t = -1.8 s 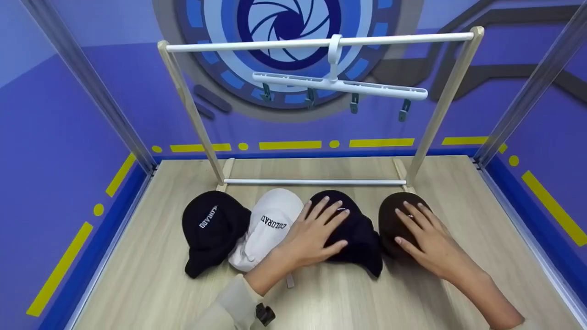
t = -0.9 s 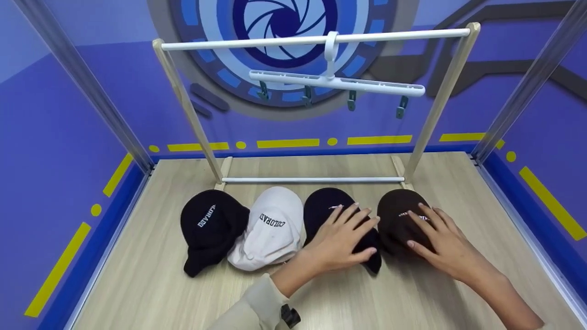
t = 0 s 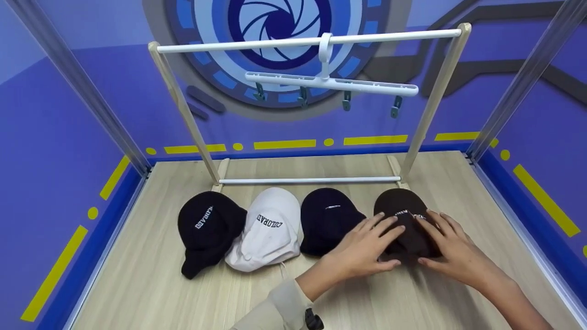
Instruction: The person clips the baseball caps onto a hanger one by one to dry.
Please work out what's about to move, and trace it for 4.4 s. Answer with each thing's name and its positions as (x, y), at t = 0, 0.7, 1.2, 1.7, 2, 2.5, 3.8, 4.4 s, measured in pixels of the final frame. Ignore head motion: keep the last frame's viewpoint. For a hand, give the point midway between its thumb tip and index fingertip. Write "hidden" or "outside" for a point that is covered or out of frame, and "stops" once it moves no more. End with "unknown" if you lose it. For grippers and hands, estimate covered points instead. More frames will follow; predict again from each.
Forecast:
brown baseball cap: (404, 223) (404, 223) (406, 225) (404, 223) (404, 223) (405, 223) (420, 213) (414, 200)
left hand: (404, 246) (420, 250) (414, 249) (410, 244) (406, 240) (405, 235) (405, 204) (393, 187)
right hand: (419, 241) (424, 245) (425, 245) (427, 242) (428, 243) (430, 237) (433, 203) (426, 183)

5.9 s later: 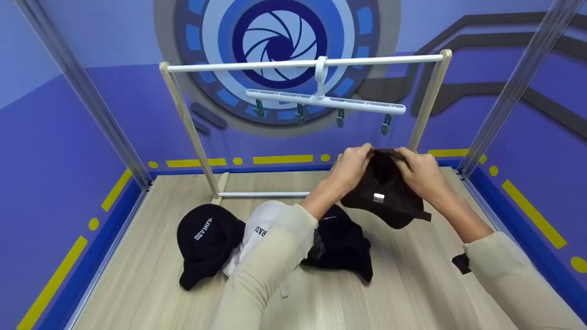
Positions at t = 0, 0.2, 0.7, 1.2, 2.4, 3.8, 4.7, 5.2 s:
brown baseball cap: (385, 188) (384, 185) (381, 184) (381, 185) (388, 184) (388, 177) (373, 184) (365, 186)
left hand: (375, 158) (375, 155) (379, 148) (386, 122) (390, 125) (391, 122) (374, 142) (361, 161)
right hand: (395, 160) (394, 157) (394, 156) (399, 158) (403, 153) (402, 150) (397, 160) (393, 173)

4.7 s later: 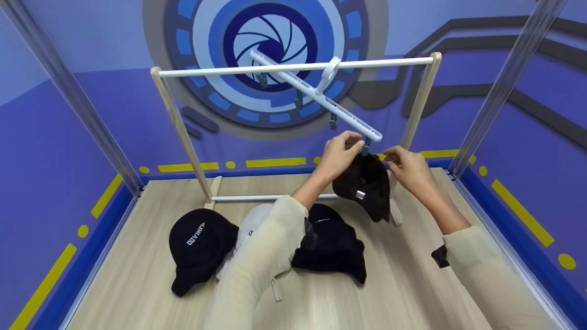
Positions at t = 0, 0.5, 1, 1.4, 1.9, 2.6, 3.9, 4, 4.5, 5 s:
brown baseball cap: (365, 186) (354, 188) stops
navy baseball cap: (330, 242) (330, 242) (330, 242) (330, 242) (330, 243) (328, 241) (326, 235) (326, 235) (326, 232) (327, 225)
left hand: (366, 144) (353, 163) (344, 203) (339, 232) (332, 250) (326, 247) (316, 231) (316, 229) (312, 220) (314, 208)
right hand: (388, 162) (385, 175) (359, 218) (348, 239) (345, 246) (344, 245) (343, 230) (342, 227) (339, 216) (339, 206)

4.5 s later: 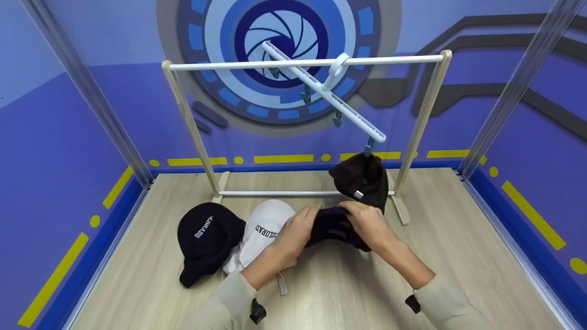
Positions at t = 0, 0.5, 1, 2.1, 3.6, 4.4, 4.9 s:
navy baseball cap: (333, 226) (334, 219) (337, 211) (337, 192) (337, 184) (335, 179) (333, 179)
left hand: (318, 216) (321, 204) (321, 196) (321, 170) (325, 154) (330, 148) (334, 123)
right hand: (346, 213) (346, 203) (347, 193) (345, 174) (343, 161) stops

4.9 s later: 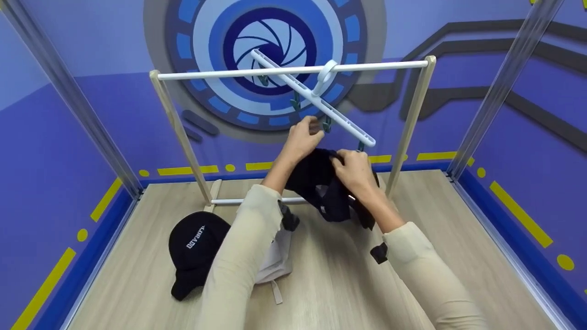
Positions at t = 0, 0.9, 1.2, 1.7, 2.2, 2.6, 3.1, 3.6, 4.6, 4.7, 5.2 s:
navy baseball cap: (325, 184) (329, 190) (337, 181) (347, 175) (348, 173) (343, 173) (338, 170) (338, 170) (330, 160) (330, 165) (330, 165)
left hand: (325, 128) (337, 126) (337, 127) (338, 127) (339, 127) (336, 126) (337, 126) (337, 126) (321, 146) (318, 152) (303, 194)
right hand: (336, 164) (343, 170) (359, 163) (367, 155) (367, 151) (357, 151) (351, 146) (351, 146) (334, 178) (328, 185) (305, 227)

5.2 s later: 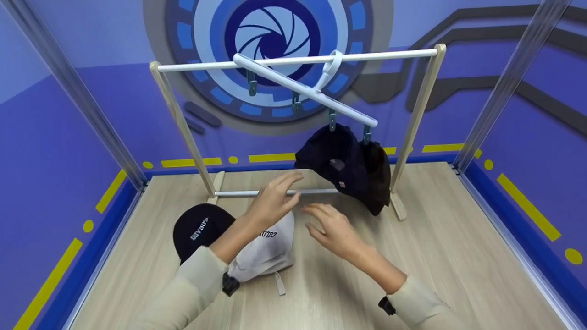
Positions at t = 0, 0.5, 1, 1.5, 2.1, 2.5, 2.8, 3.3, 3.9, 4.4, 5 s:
white baseball cap: (267, 247) (267, 247) (265, 240) (265, 237) (265, 235) (267, 232) (269, 231) (269, 232) (270, 233) (267, 236) (275, 229)
left hand: (305, 187) (287, 216) (271, 240) (264, 265) (249, 264) (255, 262) (258, 260) (253, 256) (250, 241) (255, 226) (265, 214)
right hand: (308, 220) (296, 239) (283, 253) (276, 260) (269, 264) (270, 259) (273, 256) (274, 251) (275, 240) (283, 227) (286, 216)

